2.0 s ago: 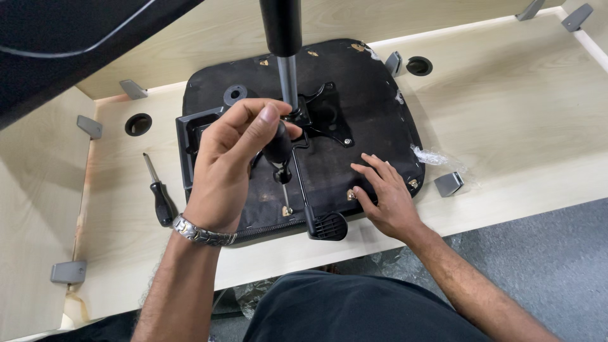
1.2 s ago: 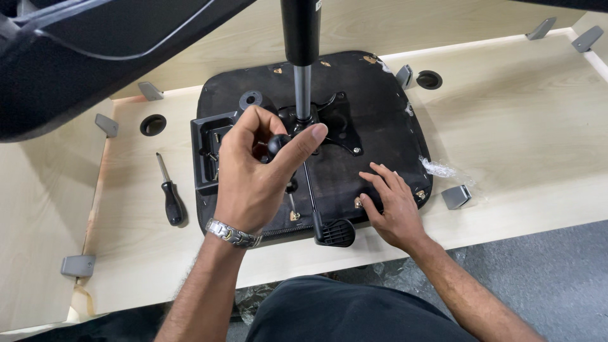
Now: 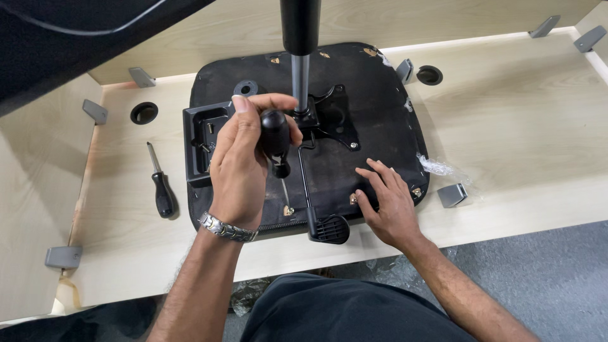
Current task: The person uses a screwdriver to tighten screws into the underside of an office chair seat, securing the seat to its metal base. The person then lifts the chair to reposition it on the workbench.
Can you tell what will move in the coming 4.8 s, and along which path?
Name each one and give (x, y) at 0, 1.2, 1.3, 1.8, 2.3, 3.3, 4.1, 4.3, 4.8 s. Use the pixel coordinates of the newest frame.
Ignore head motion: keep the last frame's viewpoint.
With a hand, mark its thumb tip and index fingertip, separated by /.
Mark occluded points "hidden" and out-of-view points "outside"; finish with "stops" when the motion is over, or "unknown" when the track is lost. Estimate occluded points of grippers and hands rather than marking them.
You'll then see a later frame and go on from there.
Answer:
long black-handled screwdriver: (279, 161) (287, 161) (287, 161) (271, 173) (284, 161) (283, 163) (270, 162) (274, 167) (271, 169)
left hand: (239, 100)/(291, 117) (299, 117)/(297, 122) (280, 106)/(297, 122) (269, 115)/(273, 147) (282, 103)/(295, 121) (291, 109)/(300, 123) (247, 83)/(276, 129) (242, 84)/(276, 135) (272, 118)/(270, 133)

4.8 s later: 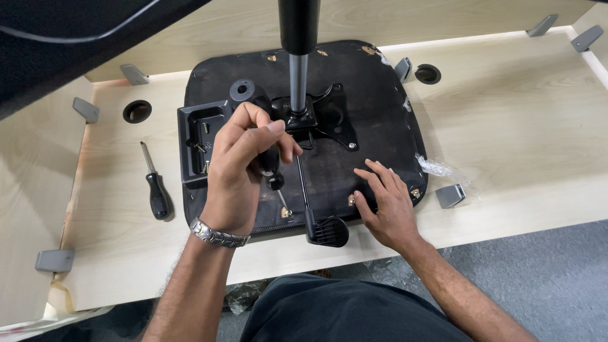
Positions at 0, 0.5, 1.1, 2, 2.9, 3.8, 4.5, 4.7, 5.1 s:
long black-handled screwdriver: (272, 174) (279, 166) (273, 165) (260, 174) (274, 174) (291, 177) (259, 181) (247, 172) (235, 166)
left hand: (273, 121)/(271, 137) (270, 95)/(287, 126) (244, 91)/(287, 122) (262, 111)/(263, 140) (260, 106)/(295, 144) (310, 131)/(309, 134) (267, 129)/(268, 146) (259, 117)/(251, 140) (212, 105)/(228, 135)
right hand: (356, 194)/(359, 172) (370, 184)/(376, 165) (382, 187)/(396, 156) stops

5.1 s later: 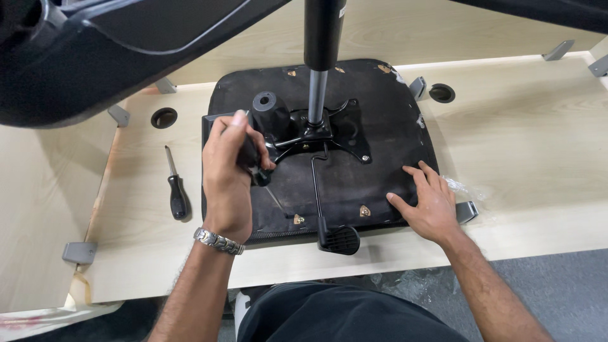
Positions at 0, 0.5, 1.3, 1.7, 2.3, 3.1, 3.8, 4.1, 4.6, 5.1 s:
long black-handled screwdriver: (257, 171) (265, 180) (274, 182) (279, 182) (277, 185) (278, 188) (278, 180) (278, 181) (300, 187) (282, 187)
left hand: (240, 115)/(252, 143) (234, 136)/(253, 146) (273, 144)/(264, 149) (276, 143)/(271, 148) (274, 148)/(269, 151) (284, 156)/(270, 155) (281, 144)/(283, 153) (274, 121)/(280, 160) (321, 129)/(300, 183) (281, 136)/(286, 172)

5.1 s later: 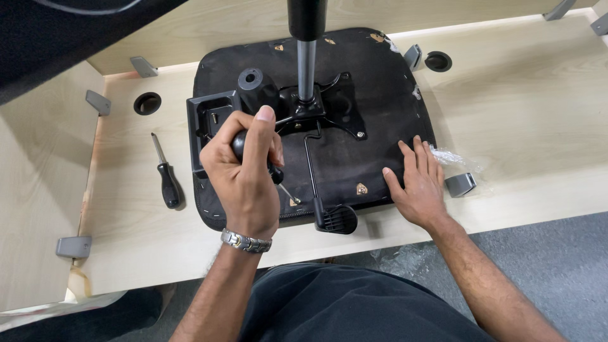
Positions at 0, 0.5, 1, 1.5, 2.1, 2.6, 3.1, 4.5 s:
long black-handled screwdriver: (270, 169) (266, 174) (266, 180) (274, 168) (282, 170) (291, 164) (280, 147) (319, 152)
left hand: (265, 113)/(273, 152) (259, 113)/(274, 164) (263, 122)/(273, 174) (279, 104)/(273, 156) (304, 127)/(285, 165) (325, 109)/(313, 158) (303, 94)/(306, 130) (366, 142)/(342, 176)

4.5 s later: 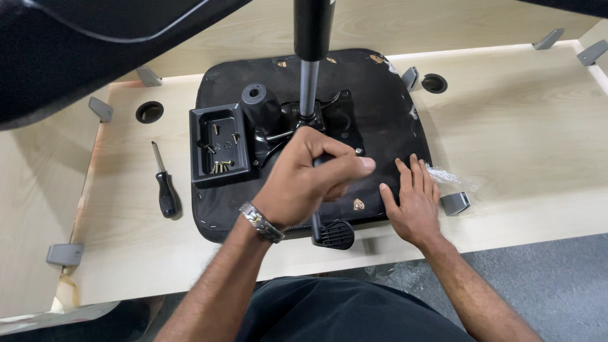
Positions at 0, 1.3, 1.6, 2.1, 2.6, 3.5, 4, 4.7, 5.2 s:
long black-handled screwdriver: (321, 171) (400, 168) (407, 169) (423, 165) (400, 141) (393, 181) (400, 187) (395, 186) (392, 187)
black plastic screw tray: (219, 143) (219, 143) (219, 143) (219, 143) (219, 143) (219, 143) (219, 143) (208, 148) (223, 169)
left hand: (366, 163)/(342, 194) (220, 176)/(215, 171) (222, 153)/(220, 143) (227, 147)/(225, 138) (290, 142)/(284, 141) (316, 177)/(314, 170) (219, 178)/(216, 193) (213, 170)/(217, 181) (199, 201)/(184, 206)
right hand: (384, 189)/(401, 161) (402, 163)/(394, 160) (416, 160)/(406, 161) (433, 148)/(420, 158) (379, 128)/(383, 139) (356, 174)/(355, 175) (378, 190)/(380, 191) (370, 185)/(385, 202) (361, 182)/(366, 191)

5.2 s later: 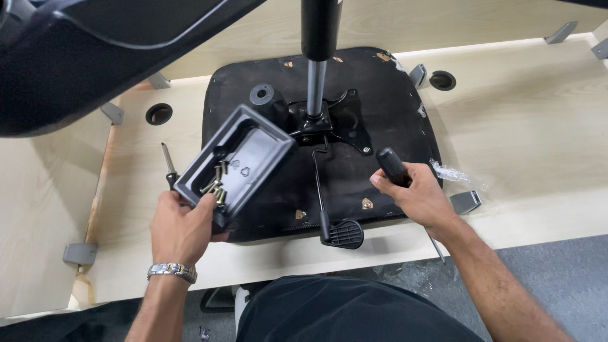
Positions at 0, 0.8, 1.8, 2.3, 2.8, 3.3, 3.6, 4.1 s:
long black-handled screwdriver: (403, 183) (436, 158) (493, 164) (515, 175) (512, 150) (439, 132) (437, 134) (434, 145)
black plastic screw tray: (236, 163) (371, 150) (457, 122) (485, 132) (474, 130) (470, 125) stops
left hand: (210, 197)/(196, 202) (331, 159)/(314, 152) (308, 165)/(292, 166) (283, 195)/(247, 173) (291, 259)/(258, 178) (295, 245)/(262, 174) (295, 245)/(265, 174) (285, 247)/(261, 174)
right hand: (371, 178)/(376, 187) (408, 156)/(417, 171) (475, 147)/(490, 157) (502, 160)/(521, 171) (496, 153)/(508, 158) (413, 136)/(447, 140) (413, 138)/(448, 142) (411, 147)/(446, 152)

